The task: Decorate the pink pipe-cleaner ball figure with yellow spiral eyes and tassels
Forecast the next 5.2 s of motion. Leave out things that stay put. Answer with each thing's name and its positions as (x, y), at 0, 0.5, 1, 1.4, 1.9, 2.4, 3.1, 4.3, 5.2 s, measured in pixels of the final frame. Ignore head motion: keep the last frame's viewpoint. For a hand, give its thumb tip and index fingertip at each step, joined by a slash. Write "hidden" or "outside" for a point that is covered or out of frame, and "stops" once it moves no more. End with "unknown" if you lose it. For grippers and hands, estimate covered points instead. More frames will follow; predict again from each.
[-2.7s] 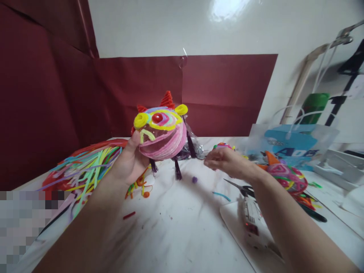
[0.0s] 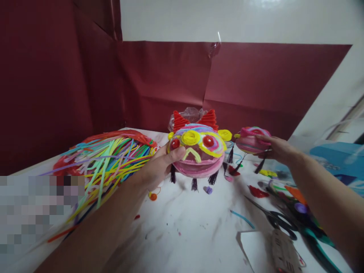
pink pipe-cleaner head with red ears and black tassels: (196, 150) (197, 153) (201, 156) (222, 171) (211, 188) (220, 192) (224, 208) (199, 201) (197, 198)
pink pipe-cleaner head with pink ears: (253, 140) (244, 159) stops
left hand: (189, 146)/(197, 139) (188, 150)/(194, 138) (192, 155)/(199, 146) (211, 167)/(217, 150) (212, 208)/(212, 157) (173, 218)/(179, 193) (205, 253)/(207, 187) (204, 236)/(211, 194) (185, 236)/(201, 189)
right hand: (256, 136)/(253, 140) (246, 154)/(246, 156) (252, 138)/(253, 135) (274, 200)/(252, 137) (242, 209)/(208, 163) (255, 186)/(227, 173) (264, 210)/(229, 182) (222, 218)/(202, 183) (241, 194)/(216, 180)

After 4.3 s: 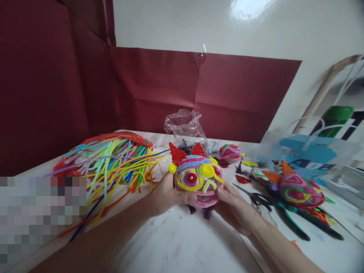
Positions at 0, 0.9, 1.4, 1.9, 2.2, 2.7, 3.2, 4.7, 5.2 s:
pink pipe-cleaner head with red ears and black tassels: (197, 180) (195, 179) (207, 189) (253, 160) (224, 152) (189, 142) (193, 156) (188, 165) (193, 149)
left hand: (203, 199)/(206, 174) (190, 201)/(198, 171) (201, 217)/(201, 176) (190, 209)/(185, 214) (177, 200)/(181, 193) (190, 238)/(186, 212) stops
right hand: (215, 188)/(198, 169) (227, 172)/(209, 166) (231, 190)/(208, 175) (279, 169)/(252, 148) (244, 154)/(230, 143) (197, 139)/(192, 136) (198, 152)/(195, 153) (185, 159)/(185, 159) (197, 137)/(195, 141)

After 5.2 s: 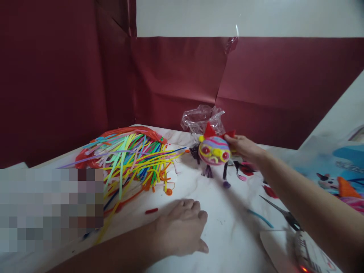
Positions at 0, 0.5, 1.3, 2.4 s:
pink pipe-cleaner head with red ears and black tassels: (214, 149) (219, 146) hidden (209, 159)

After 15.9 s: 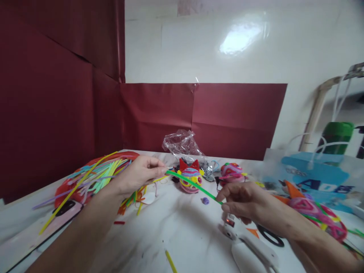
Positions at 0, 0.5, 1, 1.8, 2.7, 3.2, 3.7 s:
green pipe cleaner: (192, 183) (184, 184) (181, 145) (171, 165) (159, 192) (209, 210) (157, 201)
left hand: (169, 171)/(163, 177) (166, 174)/(164, 171) outside (197, 232)/(186, 246) (206, 207)/(209, 207) (201, 206)/(204, 213) (200, 208)/(204, 215)
right hand: (218, 206)/(219, 207) (214, 205)/(224, 209) (223, 192)/(231, 197) (214, 201)/(228, 207) (214, 217)/(217, 223) (214, 208)/(222, 214) (209, 221)/(214, 223)

